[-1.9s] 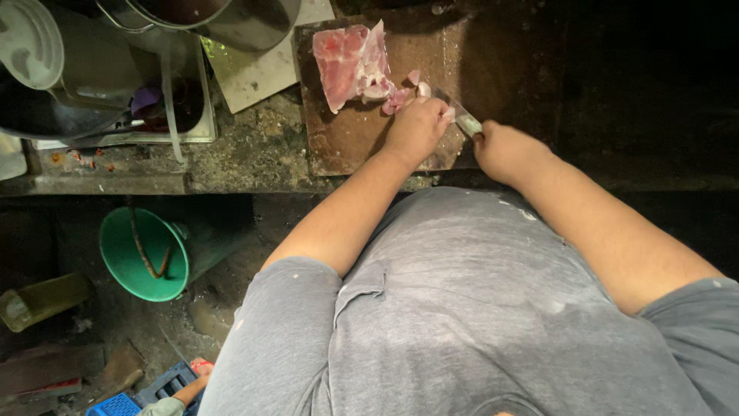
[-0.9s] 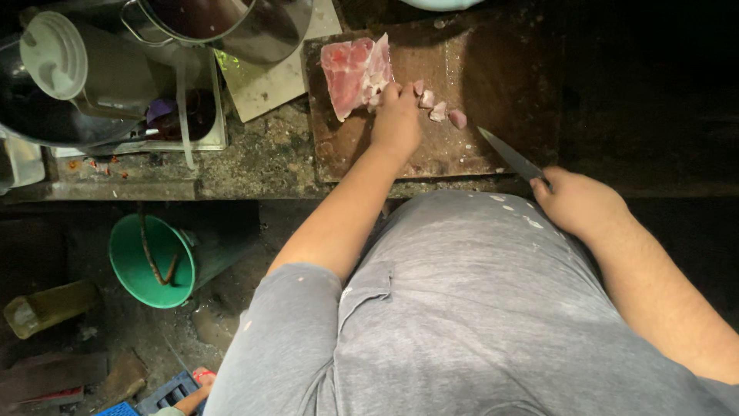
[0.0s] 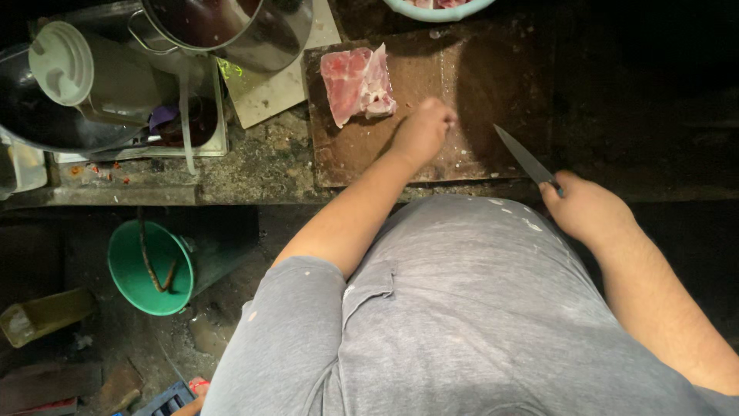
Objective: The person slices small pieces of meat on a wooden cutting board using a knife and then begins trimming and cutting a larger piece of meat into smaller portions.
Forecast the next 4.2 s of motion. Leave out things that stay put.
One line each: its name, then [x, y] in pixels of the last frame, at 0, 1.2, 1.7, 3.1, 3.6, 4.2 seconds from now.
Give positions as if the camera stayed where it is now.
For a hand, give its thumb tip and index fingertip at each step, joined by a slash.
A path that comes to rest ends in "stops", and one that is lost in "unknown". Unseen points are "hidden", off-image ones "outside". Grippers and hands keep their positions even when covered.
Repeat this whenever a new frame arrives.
knife with blue handle: [535, 169] [527, 165] [531, 173] [518, 167] [518, 162] [508, 144]
pale fatty piece of meat: [378, 86] [378, 86] [378, 86] [378, 86] [383, 110] [410, 124]
right hand: [543, 185]/[555, 184] [534, 182]/[545, 180] [538, 191]/[550, 188] [527, 187]/[538, 181] [526, 183]/[539, 177] [515, 171]/[526, 147]

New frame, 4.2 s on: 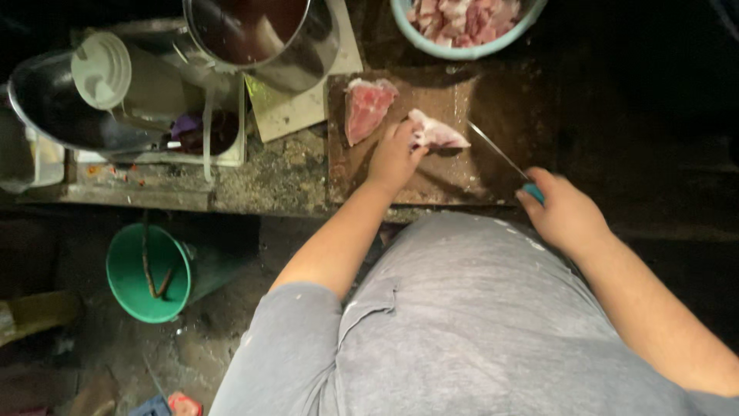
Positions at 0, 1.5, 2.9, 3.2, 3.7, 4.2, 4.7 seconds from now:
knife with blue handle: [514, 169] [464, 150] [465, 155] [477, 175] [504, 188] [512, 192] [482, 173]
pale fatty piece of meat: [434, 134] [444, 133] [445, 138] [446, 147] [427, 135] [427, 128] [421, 156]
left hand: [424, 150]/[420, 125] [438, 158]/[445, 138] [437, 158]/[445, 140] [436, 160]/[444, 141] [423, 148]/[428, 129] [433, 137]/[433, 106] [417, 166]/[420, 143]
right hand: [520, 195]/[531, 173] [481, 179]/[488, 177] [466, 166]/[481, 184] [481, 175]/[499, 196] [517, 205]/[536, 222] [523, 205]/[542, 221] [495, 186]/[512, 198]

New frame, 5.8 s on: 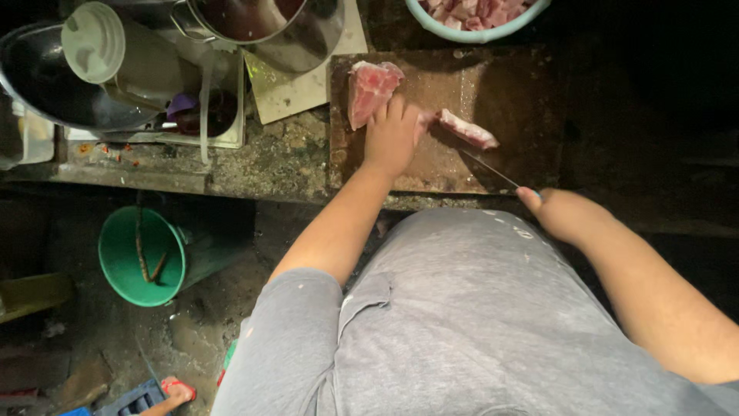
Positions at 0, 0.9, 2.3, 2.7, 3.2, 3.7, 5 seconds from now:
knife with blue handle: [506, 179] [543, 177] [503, 173] [475, 149] [502, 164] [493, 170] [504, 165]
pale fatty piece of meat: [420, 122] [396, 114] stops
strip of fatty meat: [468, 129] [469, 124] [461, 144] [461, 146] [468, 146] [464, 141] [461, 140]
left hand: [420, 126]/[415, 109] [457, 134]/[445, 120] [453, 161]/[451, 140] [452, 161]/[450, 141] [454, 161]/[452, 136] [457, 146]/[446, 148] [454, 152]/[445, 140]
right hand: [521, 191]/[541, 210] [555, 199]/[560, 187] [515, 189]/[512, 176] [494, 165]/[493, 163] [518, 181]/[515, 175] [505, 186]/[503, 174] [518, 182]/[519, 177]

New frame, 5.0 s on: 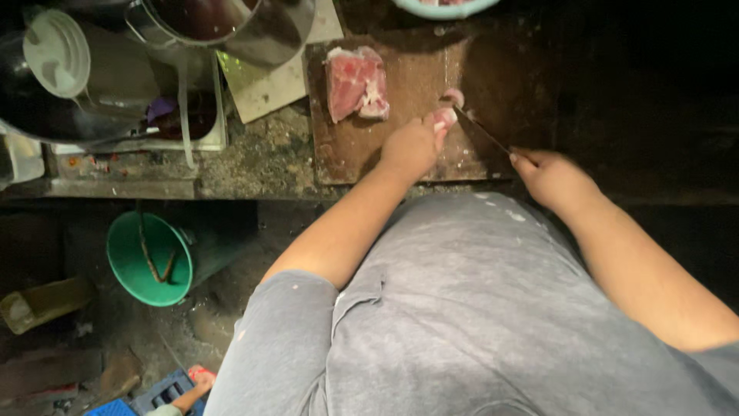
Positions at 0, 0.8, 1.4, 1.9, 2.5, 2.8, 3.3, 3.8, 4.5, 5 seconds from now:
knife with blue handle: [497, 142] [469, 144] [486, 140] [475, 147] [471, 134] [488, 145] [474, 145] [454, 133] [475, 143] [461, 145]
right hand: [511, 159]/[514, 153] [485, 154]/[483, 146] [500, 155]/[503, 152] [487, 161]/[483, 153] [485, 148]/[486, 144] [503, 157]/[504, 159] [491, 157]/[510, 156] [465, 144]/[487, 158] [489, 153]/[508, 173] [474, 153]/[498, 170]

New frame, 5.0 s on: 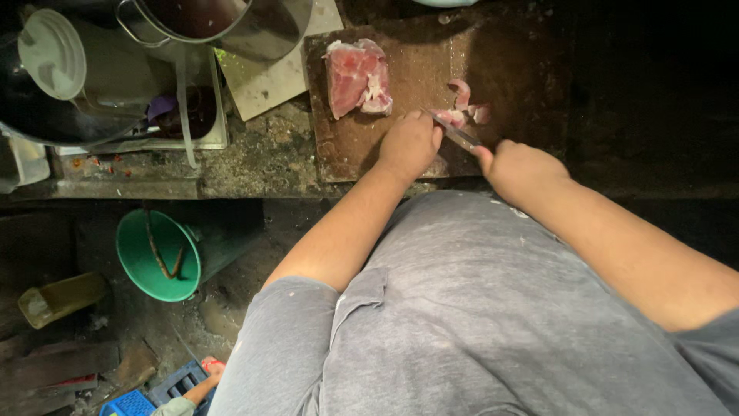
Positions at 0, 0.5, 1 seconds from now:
knife with blue handle: [465, 141] [489, 149] [472, 149]
right hand: [479, 150]/[504, 166] [504, 160]/[525, 185] [491, 153]/[510, 176]

